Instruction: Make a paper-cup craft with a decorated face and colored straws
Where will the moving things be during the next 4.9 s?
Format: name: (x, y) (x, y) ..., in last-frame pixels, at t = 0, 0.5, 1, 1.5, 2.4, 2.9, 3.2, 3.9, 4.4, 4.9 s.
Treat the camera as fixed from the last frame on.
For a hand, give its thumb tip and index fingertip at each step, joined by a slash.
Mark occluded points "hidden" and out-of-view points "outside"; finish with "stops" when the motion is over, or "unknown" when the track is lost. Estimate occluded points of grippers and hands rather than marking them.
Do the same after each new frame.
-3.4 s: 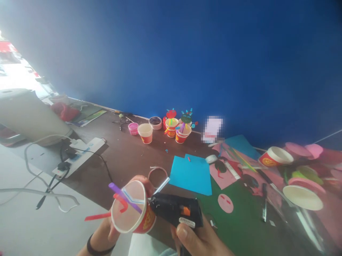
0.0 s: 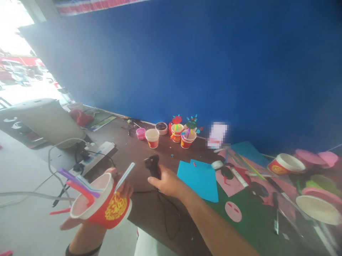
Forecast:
red paper cup with colored straws: (103, 204) (133, 206) (183, 210) (225, 227) (237, 229) (235, 216) (228, 191) (221, 186) (213, 187) (197, 166)
black hot glue gun: (153, 166) (144, 162) stops
left hand: (93, 189)/(114, 170) (110, 213)/(142, 176) (164, 198)/(191, 192) (208, 198)/(240, 208) (225, 201)/(253, 224) (236, 212)/(253, 189) (238, 209)/(221, 162) (216, 201)/(220, 193) (210, 201)/(212, 197) (194, 169)/(192, 168)
right hand: (150, 179)/(151, 170) (150, 166)/(149, 161) (199, 208)/(190, 187) (253, 234)/(239, 224) (272, 249)/(262, 232) (262, 220)/(241, 185) (237, 211)/(242, 180) (219, 198)/(226, 179) (216, 198)/(221, 179) (194, 174)/(197, 163)

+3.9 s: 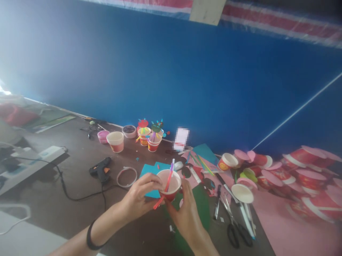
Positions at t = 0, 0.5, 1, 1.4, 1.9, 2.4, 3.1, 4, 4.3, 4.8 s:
red paper cup with colored straws: (169, 186) (163, 188) (154, 169) (147, 155) (147, 155) (149, 153) stops
left hand: (162, 201)/(165, 192) (157, 201)/(160, 197) (148, 173)/(147, 172) (141, 156)/(143, 149) (142, 158)/(139, 146) (138, 171)/(136, 159) (176, 219)/(190, 207) (176, 223)/(184, 221) (177, 225)/(183, 230) (177, 224)/(182, 230)
right hand: (167, 197)/(174, 179) (164, 198)/(170, 179) (151, 177)/(156, 167) (143, 162)/(151, 156) (142, 161)/(152, 155) (199, 186)/(196, 185) (199, 223)/(191, 210) (223, 214)/(218, 210) (222, 195)/(217, 193) (211, 185)/(210, 179)

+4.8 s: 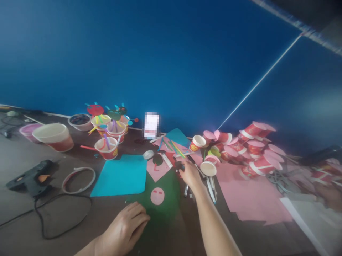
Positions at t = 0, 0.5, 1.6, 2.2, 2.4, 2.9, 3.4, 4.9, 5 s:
round pink paper face: (157, 196) (157, 196) (156, 197) (157, 192) (157, 193) (157, 194) (159, 193) (165, 192) (165, 192)
small blue paper scrap: hidden hidden hidden hidden hidden hidden hidden (161, 172) (165, 184)
left hand: (143, 221)/(149, 224) (144, 220)/(149, 224) (130, 215)/(137, 192) (129, 212)/(137, 188) (126, 216)/(136, 191) (144, 170)/(142, 156) (143, 150)/(141, 156) (161, 173)/(161, 170) (164, 184)/(162, 183)
right hand: (181, 170)/(181, 164) (190, 167)/(187, 163) (160, 203)/(156, 191) (161, 196)/(162, 185) (162, 195)/(161, 186) (161, 194)/(160, 189) (162, 194)/(159, 189) (172, 189)/(172, 185) (169, 188)/(167, 188)

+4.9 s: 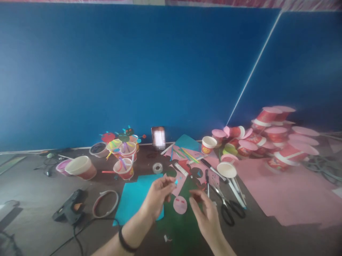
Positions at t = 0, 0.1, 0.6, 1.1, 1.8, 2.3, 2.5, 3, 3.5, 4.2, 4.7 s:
small blue paper scrap: (176, 183) (182, 194) (183, 205) (182, 200) (188, 199) (191, 199) (197, 206) (202, 209) (207, 211) (204, 206) (204, 206)
black-handled scissors: (227, 206) (227, 206) (227, 206) (224, 198) (232, 223) (217, 244) (217, 239) (220, 238) (224, 241) (221, 237) (217, 235)
left hand: (176, 184)/(175, 181) (181, 195)/(180, 194) (185, 206)/(182, 213) (184, 204)/(180, 208) (188, 202)/(186, 205) (191, 203)/(188, 205) (197, 209)/(194, 213) (201, 214)/(201, 217) (206, 216)/(206, 219) (209, 210)/(206, 213) (207, 208)/(204, 216)
right hand: (191, 198)/(190, 194) (186, 199)/(186, 198) (185, 203)/(186, 210) (228, 202)/(228, 201) (230, 223)/(230, 227) (211, 255)/(214, 246) (213, 254)/(215, 244) (215, 248)/(220, 246) (219, 251)/(223, 248) (215, 245)/(220, 245) (209, 241)/(212, 242)

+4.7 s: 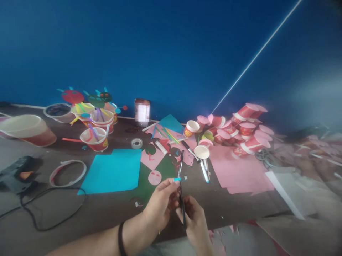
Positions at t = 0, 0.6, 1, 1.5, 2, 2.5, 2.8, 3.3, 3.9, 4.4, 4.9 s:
small blue paper scrap: (177, 180) (172, 179) (168, 178) (171, 187) (173, 189) (170, 187) (163, 183) (156, 186) (156, 186) (160, 183) (160, 182)
black-handled scissors: (182, 203) (181, 203) (184, 206) (187, 210) (189, 211) (198, 196) (199, 197) (199, 196) (166, 182) (166, 181) (170, 179)
left hand: (179, 182)/(176, 188) (174, 182)/(170, 184) (168, 182)/(166, 181) (170, 189)/(169, 192) (174, 191)/(171, 193) (170, 187)/(168, 189) (164, 184)/(162, 186) (156, 185)/(154, 185) (158, 185)/(157, 188) (159, 181)/(157, 188) (161, 182)/(159, 186)
right hand: (175, 208)/(178, 207) (173, 207)/(181, 213) (180, 214)/(183, 213) (184, 217)/(187, 216) (185, 219)/(191, 218) (195, 203)/(199, 206) (199, 200)/(205, 208) (202, 202)/(206, 208) (159, 188)/(164, 183) (161, 187)/(166, 185) (162, 183)/(167, 183)

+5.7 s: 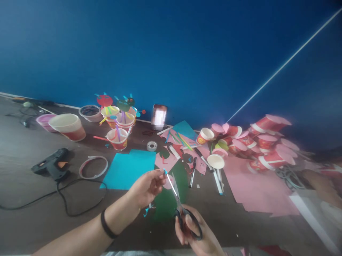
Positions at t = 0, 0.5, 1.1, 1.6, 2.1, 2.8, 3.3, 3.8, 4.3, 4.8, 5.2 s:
small blue paper scrap: (166, 172) (166, 173) (166, 174) (166, 174) (166, 175) (169, 183) (167, 184) (172, 191) (172, 190) (173, 189) (174, 187)
black-handled scissors: (180, 207) (180, 208) (180, 209) (180, 210) (180, 210) (182, 211) (180, 214) (202, 199) (181, 186) (187, 183) (189, 186)
left hand: (163, 171)/(163, 173) (163, 173)/(162, 175) (164, 173)/(163, 175) (163, 173)/(162, 175) (164, 174)/(163, 176) (169, 181)/(165, 185) (169, 183)/(165, 187) (175, 187)/(169, 192) (167, 198)/(169, 202) (176, 192)/(173, 193) (175, 187)/(172, 193)
right hand: (187, 217)/(178, 222) (187, 219)/(178, 224) (187, 219)/(179, 225) (187, 220)/(178, 225) (186, 219)/(177, 225) (191, 219)/(177, 215) (186, 223)/(175, 221) (189, 203)/(193, 197) (170, 195)/(179, 191) (175, 186)/(181, 183) (177, 185)/(182, 184)

